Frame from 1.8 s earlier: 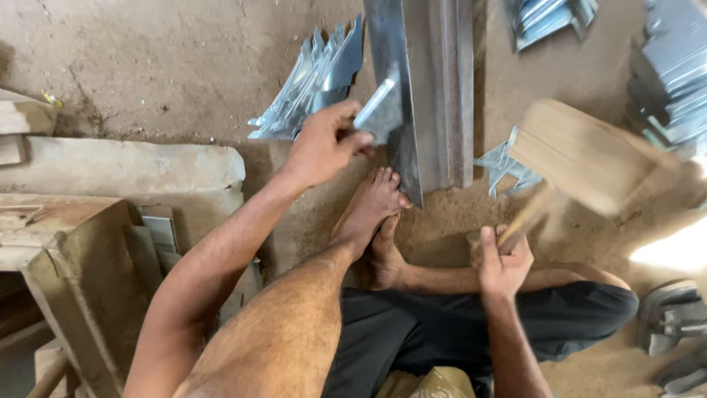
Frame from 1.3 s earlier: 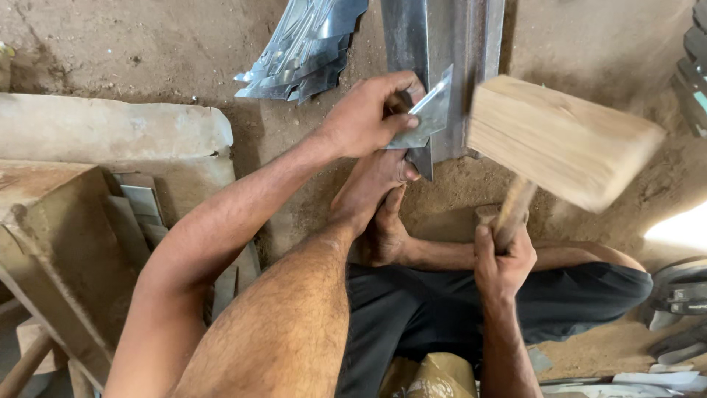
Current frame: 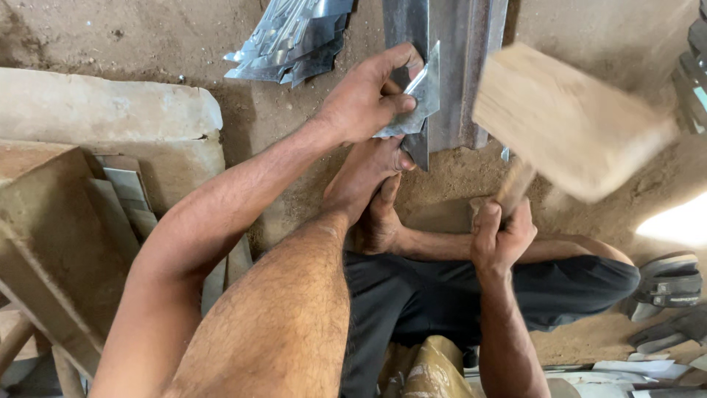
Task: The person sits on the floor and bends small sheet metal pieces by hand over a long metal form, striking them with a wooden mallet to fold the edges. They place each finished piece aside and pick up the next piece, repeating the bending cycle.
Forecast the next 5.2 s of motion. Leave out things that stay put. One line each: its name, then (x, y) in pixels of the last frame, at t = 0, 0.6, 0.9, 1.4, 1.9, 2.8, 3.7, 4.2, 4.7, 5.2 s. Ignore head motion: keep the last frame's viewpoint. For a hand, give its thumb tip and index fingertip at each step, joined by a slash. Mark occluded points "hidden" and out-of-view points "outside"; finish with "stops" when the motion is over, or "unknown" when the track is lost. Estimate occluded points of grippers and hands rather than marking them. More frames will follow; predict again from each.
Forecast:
wooden mallet: (566, 127) (583, 103) (599, 184) (564, 69) (576, 71) (644, 98) (567, 94) (486, 170) (486, 170) (588, 163)
small triangular sheet metal piece: (415, 99) (414, 96) (417, 93) (418, 94) (419, 86) (478, 42) (469, 44) (474, 219) (413, 52) (408, 45)
left hand: (412, 103)/(416, 76) (411, 98)/(413, 79) (412, 101)/(407, 83) (415, 98)/(402, 87) (414, 94)/(389, 81) (478, 35)/(455, 35) (470, 28)/(453, 26) (444, 211)/(453, 207) (407, 61)/(399, 67) (394, 40)/(387, 47)
right hand: (496, 199)/(488, 204) (518, 200)/(507, 199) (487, 219)/(478, 224) (511, 175)/(485, 188) (521, 173)/(485, 186) (548, 196)/(559, 179) (506, 184)/(515, 167) (473, 228)/(493, 208) (472, 201)/(514, 172) (501, 225)/(505, 219)

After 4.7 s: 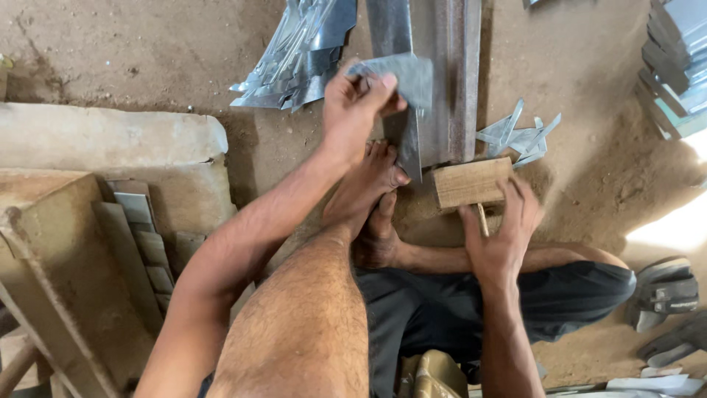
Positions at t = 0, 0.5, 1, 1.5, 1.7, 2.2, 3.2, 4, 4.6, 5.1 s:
wooden mallet: (473, 184) (566, 168) (496, 123) (673, 175) (535, 73) outside (692, 147) (540, 76) (604, 111) (563, 97)
small triangular sheet metal piece: (400, 77) (396, 72) (395, 72) (394, 74) (395, 74) (395, 74) (401, 72) (485, 54) (467, 79) (463, 79)
left hand: (395, 85)/(388, 91) (383, 68)/(377, 74) (384, 71)/(378, 72) (383, 67)/(374, 74) (384, 71)/(375, 74) (382, 68)/(376, 74) (404, 78)/(378, 48) (438, 94)/(458, 63) (433, 114)/(437, 100) (420, 120)/(429, 99)
right hand: (464, 209)/(500, 179) (493, 230)/(496, 225) (468, 201)/(478, 209) (523, 214)/(506, 211) (490, 180)/(486, 187) (539, 201)/(514, 202) (566, 210)/(510, 201) (511, 175)/(507, 165) (528, 186)/(533, 167) (512, 185)/(519, 168)

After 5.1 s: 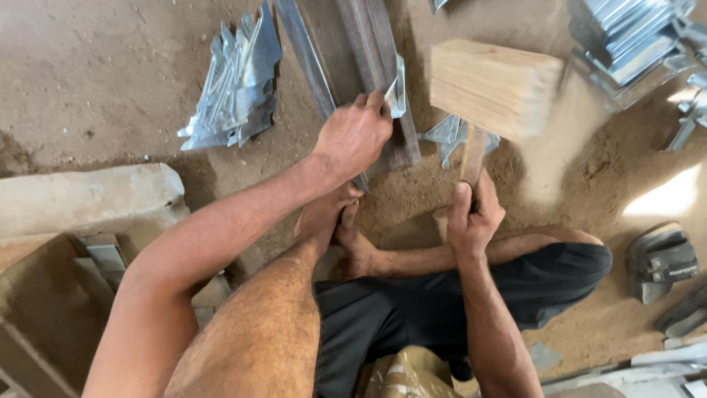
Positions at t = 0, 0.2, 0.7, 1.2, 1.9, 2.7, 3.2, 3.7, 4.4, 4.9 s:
wooden mallet: (492, 91) (471, 109) (408, 209) (398, 224) (397, 208) (399, 212) (399, 211) (399, 213) (489, 170) (449, 107)
small triangular sheet metal piece: hidden hidden hidden hidden hidden hidden hidden (256, 22) (337, 140) (337, 138)
left hand: (363, 134)/(368, 113) (365, 137)/(372, 120) (367, 185)/(343, 158) outside outside outside (179, 238)/(161, 220) (264, 56)/(255, 28) (339, 137)/(334, 116) (336, 136)/(334, 116)
right hand: (457, 184)/(462, 165) (459, 197)/(468, 182) (439, 285)/(449, 258) (425, 290)/(436, 262) (421, 256)/(432, 228) (421, 253)/(430, 230) (435, 280)/(441, 254) (444, 285)/(447, 254) (456, 246)/(465, 249) (437, 209)/(431, 217)

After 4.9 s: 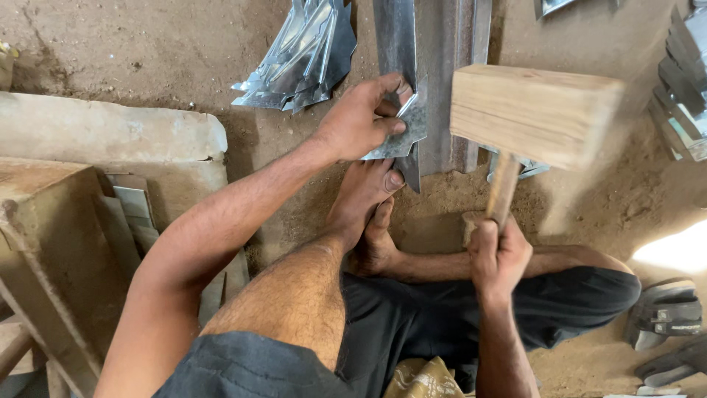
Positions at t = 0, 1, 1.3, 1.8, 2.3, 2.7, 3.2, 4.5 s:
wooden mallet: (530, 119) (520, 155) (626, 250) (567, 94) (625, 114) (579, 149) (560, 87) (514, 191)
small triangular sheet metal piece: (404, 126) (407, 122) (407, 121) (408, 114) (409, 108) (446, 111) (462, 77) (485, 209)
left hand: (403, 125)/(408, 103) (400, 123)/(399, 104) (401, 123)/(399, 105) (402, 119)/(394, 104) (403, 114)/(386, 109) (439, 145)/(430, 133) (462, 67)/(449, 43) (454, 229)/(465, 219)
right hand: (490, 221)/(478, 228) (479, 211)/(478, 219) (519, 257)/(504, 258) (513, 193)/(486, 212) (514, 189)/(478, 201) (510, 222)/(495, 225) (516, 203)/(526, 185) (477, 247)/(499, 230)

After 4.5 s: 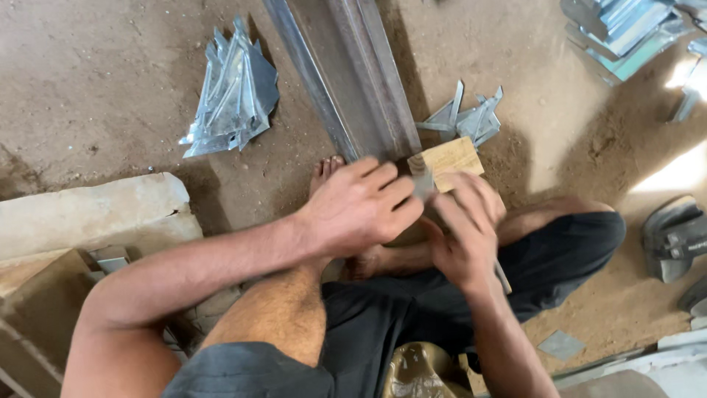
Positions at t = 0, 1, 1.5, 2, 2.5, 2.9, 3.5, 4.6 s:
wooden mallet: (447, 161) (440, 109) (461, 100) (461, 109) (503, 51) (518, 49) (587, 71) (518, 72)
small triangular sheet metal piece: (423, 186) (319, 105) (319, 105) (321, 105) (324, 105) (323, 101) (326, 101) (396, 91)
left hand: (397, 212)/(400, 200) (304, 103)/(299, 104) (307, 103)/(301, 103) (307, 102)/(302, 104) (307, 102)/(304, 103) (309, 99)/(302, 98) (335, 107)/(305, 86) (375, 126)/(378, 101)
right hand: (434, 224)/(444, 201) (433, 194)/(446, 204) (442, 182)/(450, 184) (427, 183)/(428, 190) (460, 170)/(444, 178) (474, 160)/(462, 180) (496, 172)/(452, 178) (465, 167)/(459, 159)

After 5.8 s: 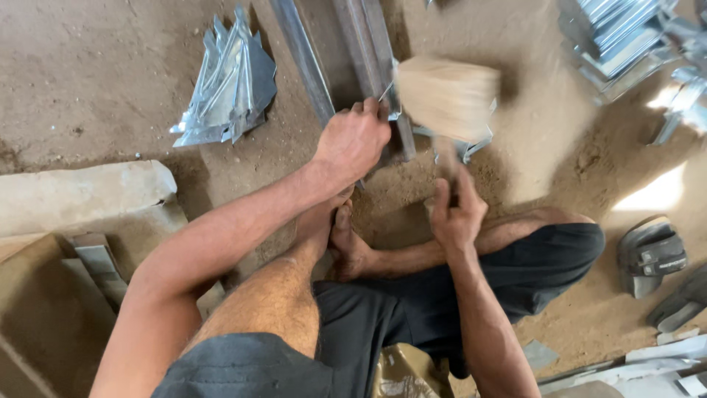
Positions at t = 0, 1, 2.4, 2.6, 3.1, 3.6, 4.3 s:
wooden mallet: (446, 99) (416, 165) (521, 157) (450, 83) (572, 219) (538, 184) (541, 139)
small triangular sheet metal piece: hidden (253, 48) (334, 130) (332, 127) (333, 127) (333, 125) (336, 121)
left hand: (367, 134)/(372, 112) (258, 83)/(242, 52) (331, 132)/(326, 111) (331, 129)/(328, 103) (330, 130)/(325, 109) (330, 131)/(325, 109) (331, 128)/(319, 117)
right hand: (447, 178)/(460, 162) (406, 233)/(415, 220) (438, 213)/(436, 207) (427, 179)/(440, 187) (469, 251)/(469, 231) (440, 196)/(437, 198) (455, 194)/(431, 198)

